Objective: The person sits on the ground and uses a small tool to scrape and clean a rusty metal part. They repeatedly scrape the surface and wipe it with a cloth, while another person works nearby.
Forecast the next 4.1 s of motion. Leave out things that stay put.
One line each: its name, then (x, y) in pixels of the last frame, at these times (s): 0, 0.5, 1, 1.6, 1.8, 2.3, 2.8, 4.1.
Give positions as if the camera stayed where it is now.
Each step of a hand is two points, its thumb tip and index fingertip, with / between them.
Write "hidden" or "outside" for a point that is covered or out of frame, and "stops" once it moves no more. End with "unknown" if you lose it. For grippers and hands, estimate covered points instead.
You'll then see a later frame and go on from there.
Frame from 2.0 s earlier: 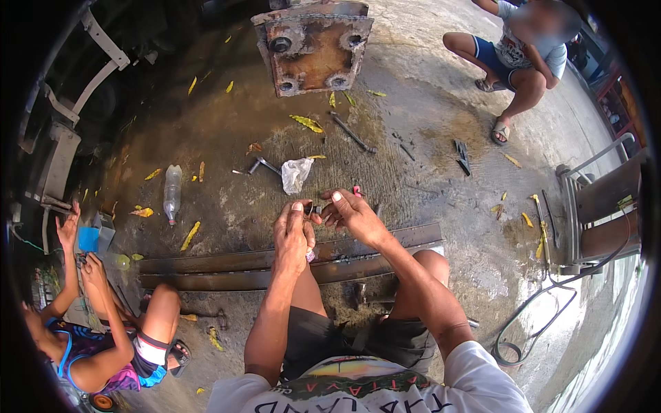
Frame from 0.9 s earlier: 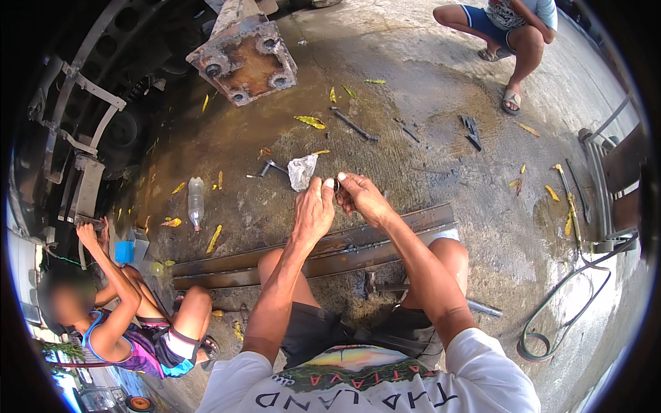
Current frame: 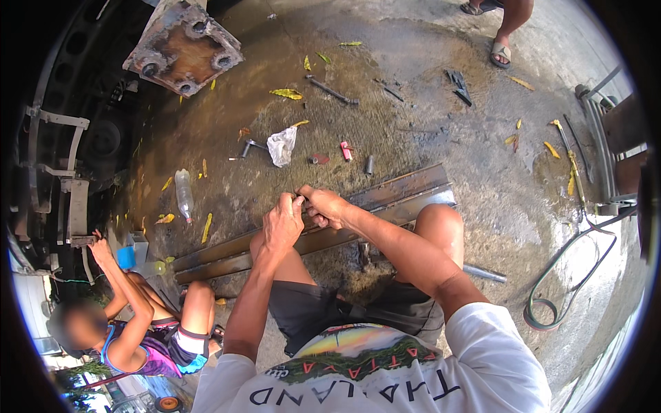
short dark steel bolt: (303, 202) (312, 204) hidden hidden hidden (345, 179) (325, 175) hidden
left hand: (298, 199)/(290, 200) (298, 189)/(308, 212) (328, 196)/(318, 191) (340, 186)/(332, 191) (343, 180)/(340, 188) (330, 173)/(339, 196) (312, 172)/(317, 194) (378, 181)/(367, 172)
right hand: (298, 188)/(306, 207) (308, 187)/(314, 191) (324, 178)/(332, 191) (344, 164)/(339, 180) (347, 160)/(356, 167) (344, 158)/(351, 173) (330, 178)/(331, 175) (370, 177)/(365, 170)

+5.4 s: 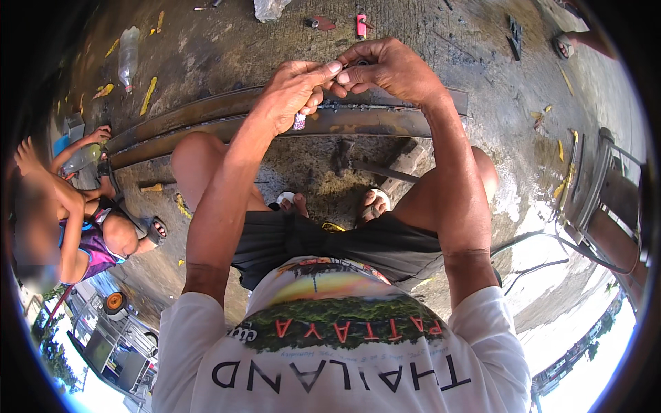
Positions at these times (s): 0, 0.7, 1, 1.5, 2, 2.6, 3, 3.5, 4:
short dark steel bolt: (337, 74) (328, 75) (370, 74) (376, 79) (356, 78) (323, 78) (308, 66) (308, 51) (306, 46)
purple and white patterned lighter: (299, 121) (288, 122) hidden hidden hidden (282, 145) (288, 128) (281, 114) (272, 111)
left hand: (338, 61)/(339, 80) (315, 75)/(312, 80) (289, 73)/(281, 75) (283, 70)/(273, 62) (320, 185)/(316, 179) (295, 89)/(301, 87) (284, 65)/(294, 65) (287, 47)/(291, 51) (279, 37)/(280, 46)
right hand: (339, 75)/(338, 69) (340, 75)/(337, 69) (368, 81)/(369, 81) (375, 83)/(374, 80) (373, 77)/(372, 78) (336, 76)/(324, 66) (322, 65)/(309, 54) (315, 47)/(312, 59) (313, 60)/(319, 40)

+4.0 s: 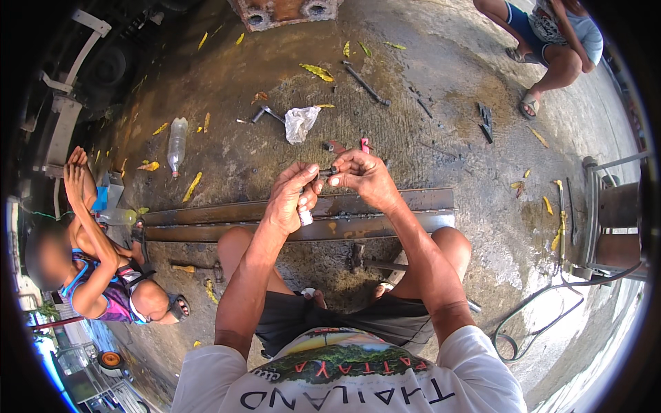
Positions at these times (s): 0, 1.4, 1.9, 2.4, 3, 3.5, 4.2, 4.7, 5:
short dark steel bolt: (327, 171) (334, 174) (333, 173) (331, 166) (266, 76) (322, 31) (290, 37) (314, 26) (318, 25)
purple and white patterned lighter: (306, 217) (305, 210) (305, 210) (303, 207) (268, 141) hidden hidden hidden hidden
left hand: (311, 165)/(311, 171) (326, 167)/(322, 170) (326, 167)/(322, 172) (318, 161)/(313, 166) (273, 77)/(268, 74) (338, 31)/(318, 29) (306, 34)/(287, 33) (330, 29)/(312, 23) (329, 28)/(314, 22)
right hand: (332, 181)/(335, 167) (338, 160)/(331, 174) (336, 161)/(330, 184) (343, 151)/(333, 158) (336, 164)/(337, 176) (340, 164)/(341, 175) (320, 15)/(311, 28) (320, 13)/(302, 23) (316, 20)/(302, 21)

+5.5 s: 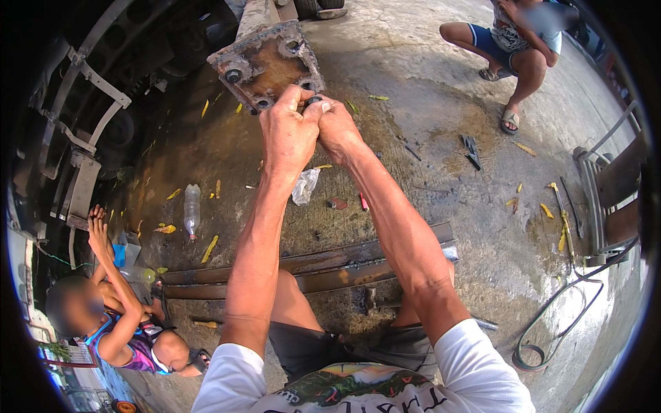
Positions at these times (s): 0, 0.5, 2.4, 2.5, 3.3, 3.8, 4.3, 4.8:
short dark steel bolt: (313, 101) (309, 100) hidden hidden hidden (289, 138) hidden hidden
purple and white patterned lighter: hidden hidden hidden hidden hidden (299, 184) (302, 157) hidden
left hand: (322, 102)/(311, 97) (318, 101)/(306, 94) (328, 101)/(318, 102) (329, 103)/(319, 103) (329, 97)/(314, 93) (282, 128)/(290, 128) (280, 105)/(286, 113) (279, 103)/(283, 106)
right hand: (304, 103)/(291, 103) (306, 104)/(292, 106) (324, 100)/(321, 100) (323, 102)/(320, 101) (322, 93)/(317, 100) (316, 93)/(326, 100) (323, 81)/(321, 94) (327, 80)/(320, 92)

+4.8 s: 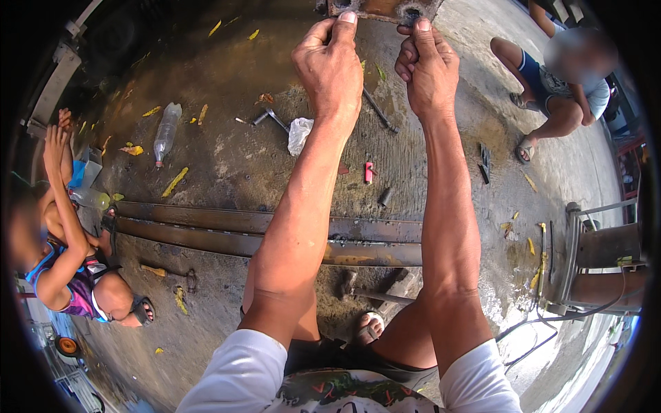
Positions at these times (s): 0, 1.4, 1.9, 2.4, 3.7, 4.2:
purple and white patterned lighter: hidden (341, 91) (343, 85) (354, 79) (357, 82) (356, 84)
left hand: (350, 17)/(349, 25) (335, 16)/(338, 25) (337, 7)/(338, 16) (329, 3)/(330, 12) (335, 2)/(340, 12) (330, 8)/(341, 18)

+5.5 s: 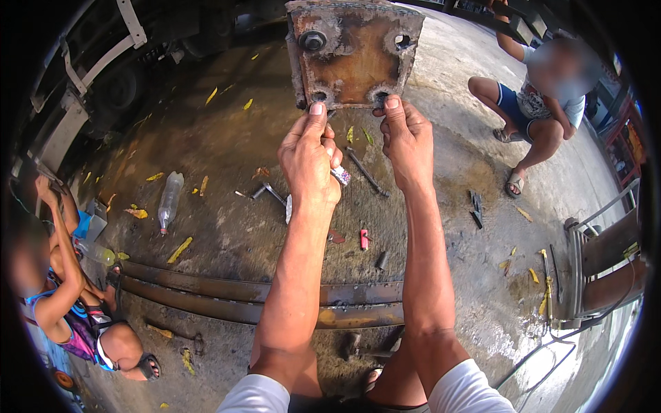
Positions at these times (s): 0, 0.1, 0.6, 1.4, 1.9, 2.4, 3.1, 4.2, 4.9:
short dark steel bolt: (330, 115) (331, 115) hidden hidden (324, 117) (320, 116) (324, 110) (273, 145) (277, 60)
purple and white patterned lighter: (341, 174) (341, 175) (341, 174) (342, 178) (333, 175) (327, 174) (329, 168) (280, 194) (255, 89)
left hand: (318, 105)/(324, 113) (319, 104)/(326, 114) (317, 100)/(327, 115) (324, 104)/(330, 120) (313, 100)/(320, 110) (307, 98)/(317, 107) (310, 93)/(317, 102) (260, 119)/(271, 131) (307, 27)/(308, 41)
right hand: (390, 95)/(377, 115) (392, 94)/(377, 115) (393, 94)/(375, 114) (394, 97)/(373, 115) (389, 94)/(371, 110) (378, 91)/(362, 109) (386, 94)/(366, 106) (387, 101)/(369, 115) (362, 106)/(352, 130)

